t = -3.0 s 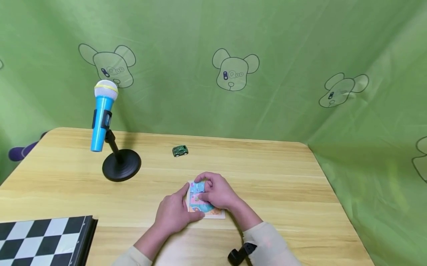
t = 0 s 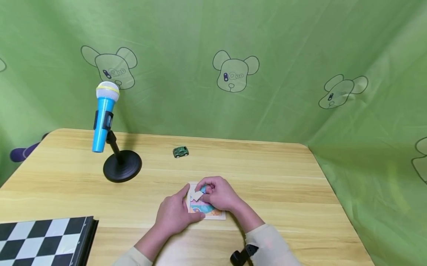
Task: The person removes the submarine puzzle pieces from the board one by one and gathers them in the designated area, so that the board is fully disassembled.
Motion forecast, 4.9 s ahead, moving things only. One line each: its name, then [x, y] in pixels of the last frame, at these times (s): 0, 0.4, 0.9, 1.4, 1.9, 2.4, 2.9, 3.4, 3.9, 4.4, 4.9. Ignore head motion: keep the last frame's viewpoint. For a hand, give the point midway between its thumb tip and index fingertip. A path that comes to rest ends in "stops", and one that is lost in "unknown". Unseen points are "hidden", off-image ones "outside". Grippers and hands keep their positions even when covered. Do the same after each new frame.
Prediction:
blue corner puzzle piece with pink marks: [197, 194] [198, 189] [201, 190] [201, 191] [202, 191] [216, 188] [229, 187] [234, 184] stops
right hand: [210, 193] [210, 189] [211, 190] [213, 191] [215, 192] [229, 188] [242, 187] [246, 184] [247, 184] [240, 183] [220, 190]

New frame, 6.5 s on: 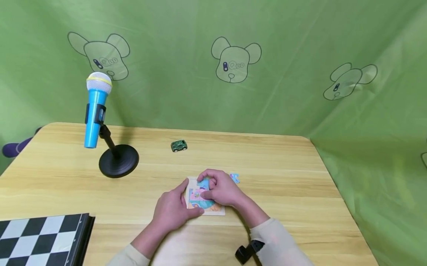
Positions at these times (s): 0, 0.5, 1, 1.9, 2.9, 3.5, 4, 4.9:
blue edge puzzle piece: [204, 184] [205, 184] [205, 184] [205, 184] [204, 185] [204, 185] [217, 185] [246, 177]
right hand: [210, 187] [217, 186] [217, 186] [217, 187] [217, 187] [218, 187] [229, 186] [257, 179]

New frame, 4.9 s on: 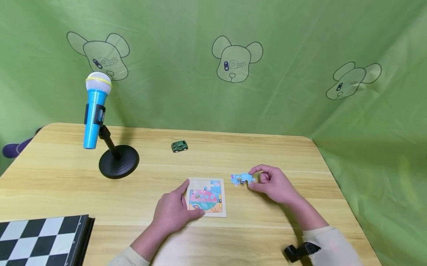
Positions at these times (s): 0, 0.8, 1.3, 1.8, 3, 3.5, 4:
right hand: [258, 179] [262, 180] [263, 178] [248, 185] [223, 192] [223, 193] [225, 190]

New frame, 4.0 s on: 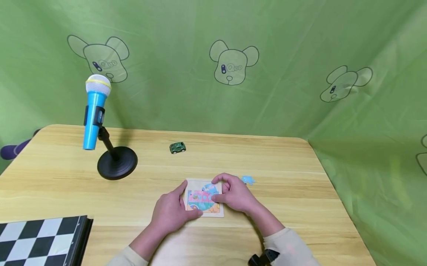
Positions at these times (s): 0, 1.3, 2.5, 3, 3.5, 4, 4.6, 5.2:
light blue corner puzzle piece: [213, 188] [232, 185] [263, 181] stops
right hand: [222, 190] [243, 187] [272, 183] [272, 182] [267, 180] [241, 181] [218, 188] [210, 194]

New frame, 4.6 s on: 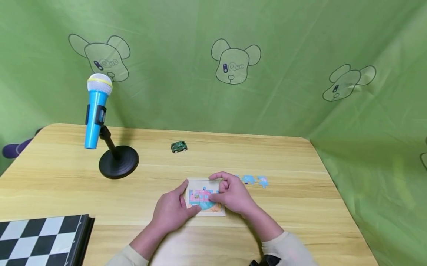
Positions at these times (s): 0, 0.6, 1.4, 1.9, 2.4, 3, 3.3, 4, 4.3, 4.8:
right hand: [219, 187] [212, 193] [211, 196] [211, 195] [211, 196] [212, 196] [211, 195] [208, 196] stops

